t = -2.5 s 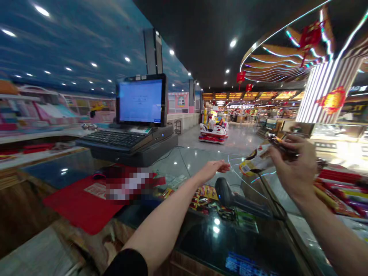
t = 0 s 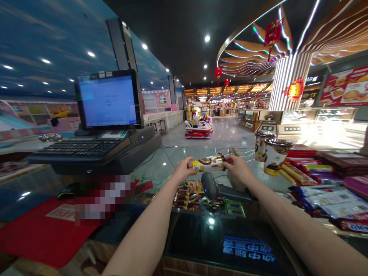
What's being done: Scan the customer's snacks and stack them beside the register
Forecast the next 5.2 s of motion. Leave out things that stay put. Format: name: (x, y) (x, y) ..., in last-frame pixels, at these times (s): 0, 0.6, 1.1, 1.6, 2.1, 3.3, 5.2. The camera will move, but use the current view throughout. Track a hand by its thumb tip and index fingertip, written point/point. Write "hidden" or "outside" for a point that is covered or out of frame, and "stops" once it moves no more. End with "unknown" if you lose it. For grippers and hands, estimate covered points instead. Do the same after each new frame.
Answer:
dark gray handheld barcode scanner: (217, 189) (217, 189) (216, 188) (214, 179) (214, 178) (214, 186) (216, 189)
right hand: (223, 163)/(223, 162) (234, 193)/(227, 176) (231, 203)/(222, 185) (229, 188)/(220, 177) (230, 185)/(220, 176) (227, 193)/(218, 182) (228, 168)/(220, 162)

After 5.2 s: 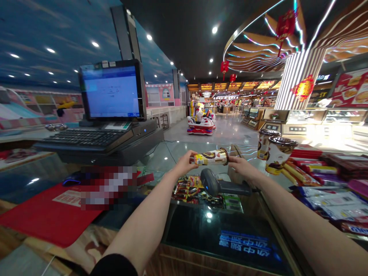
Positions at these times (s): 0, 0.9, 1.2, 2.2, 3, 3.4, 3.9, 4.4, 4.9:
white and yellow snack cup with brown lid: (212, 158) (198, 152) (193, 154) (156, 152) (151, 150) (148, 149) (150, 147) stops
left hand: (198, 168)/(197, 156) (198, 154)/(187, 136) (195, 151)/(193, 138) (155, 149)/(152, 139) (145, 146)/(147, 138) (140, 145)/(144, 137) (145, 145)/(148, 133) (151, 150)/(152, 136) (150, 144)/(149, 131)
right hand: (229, 165)/(220, 158) (209, 148)/(202, 141) (200, 147)/(193, 141) unknown

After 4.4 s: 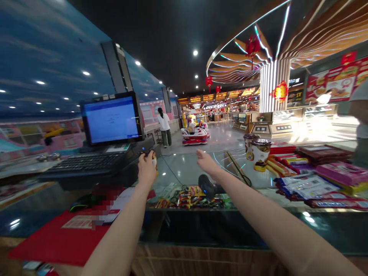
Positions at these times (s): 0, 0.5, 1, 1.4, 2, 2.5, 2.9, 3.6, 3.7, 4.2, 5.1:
white and yellow snack cup with brown lid: (261, 154) (261, 154) (259, 152) (258, 153) (258, 152) (243, 152) (235, 152) (217, 152) (214, 154) (213, 156) (211, 158)
left hand: (152, 166)/(152, 153) (151, 161)/(150, 149) (178, 159)/(179, 148) (182, 163)/(185, 153) (188, 167)/(191, 158) (194, 167)/(195, 159) (202, 159)/(209, 158) (199, 157)/(201, 153) (196, 156)/(197, 155) (197, 160)/(195, 160) (195, 159)/(196, 160)
right hand: (197, 164)/(195, 150) (233, 159)/(229, 145) (264, 144)/(261, 135) (263, 147)/(264, 137) (263, 145)/(269, 140) (253, 147)/(259, 146) (245, 148)/(250, 150) (232, 152)/(234, 153) (230, 153)/(230, 155) (230, 154)/(227, 157) (226, 162)/(228, 157)

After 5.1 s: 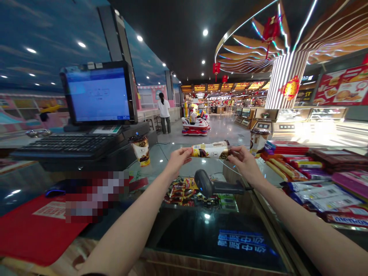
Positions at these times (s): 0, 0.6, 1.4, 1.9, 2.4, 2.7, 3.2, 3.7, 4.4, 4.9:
white and yellow snack cup with brown lid: (211, 151) (210, 160) (206, 161) (206, 160) stops
dark gray handheld barcode scanner: (210, 185) (210, 185) (210, 185) (210, 185) (210, 184) (210, 177) (210, 178) (211, 178) (211, 183) (211, 183)
left hand: (193, 151)/(194, 151) (194, 166)/(192, 166) (195, 171)/(191, 160) (193, 171)/(192, 161) (192, 167)/(192, 156) stops
right hand: (228, 157)/(231, 152) (226, 165)/(222, 155) (223, 168)/(221, 161) (224, 197)/(215, 173) (219, 194)/(209, 175) (222, 186)/(211, 171) (222, 185)/(215, 176) (222, 185)/(216, 177) (217, 193)/(214, 180) (218, 196)/(215, 182)

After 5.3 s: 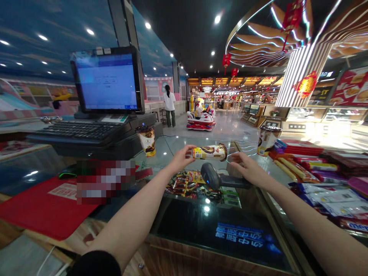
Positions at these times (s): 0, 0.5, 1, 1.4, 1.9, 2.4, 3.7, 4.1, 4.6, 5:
white and yellow snack cup with brown lid: (210, 153) (213, 154) (212, 155) (210, 152) (207, 148) (199, 145) (186, 148) (167, 151) (142, 154) (134, 152)
left hand: (194, 160)/(196, 149) (197, 164)/(198, 153) (196, 164)/(198, 154) (196, 163)/(197, 153) (198, 163)/(197, 151) (196, 160)/(193, 153) (179, 145)/(180, 135) (161, 147)/(161, 137) (134, 149)/(136, 138) (126, 149)/(127, 138)
right hand: (231, 163)/(229, 157) (231, 163)/(224, 156) (231, 162)/(223, 154) (231, 159)/(225, 149) (228, 155)/(223, 141) (229, 155)/(226, 141) (190, 148)/(189, 139) (169, 153)/(166, 141) (143, 160)/(142, 143) (135, 159)/(136, 142)

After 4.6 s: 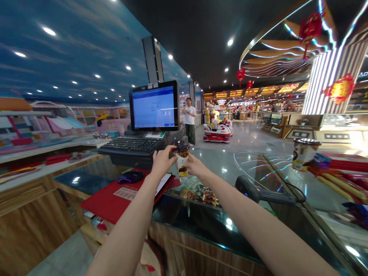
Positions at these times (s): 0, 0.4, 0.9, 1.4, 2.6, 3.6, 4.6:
white and yellow snack cup with brown lid: (182, 162) (176, 160) (174, 158) (181, 154) stops
white and yellow snack cup with brown lid: (304, 154) (304, 154) (304, 154) (304, 154) (304, 154) (303, 145) (288, 150)
left hand: (175, 158)/(176, 149) (169, 158)/(169, 148) (167, 158)/(168, 147) (181, 153)/(185, 144) (238, 155)/(236, 154) (302, 154)/(303, 144) (283, 157)/(288, 148)
right hand: (185, 167)/(182, 153) (177, 166)/(176, 152) (176, 168)/(176, 154) (196, 164)/(194, 153) (307, 157)/(302, 150) (311, 150)/(310, 139) (298, 158)/(290, 145)

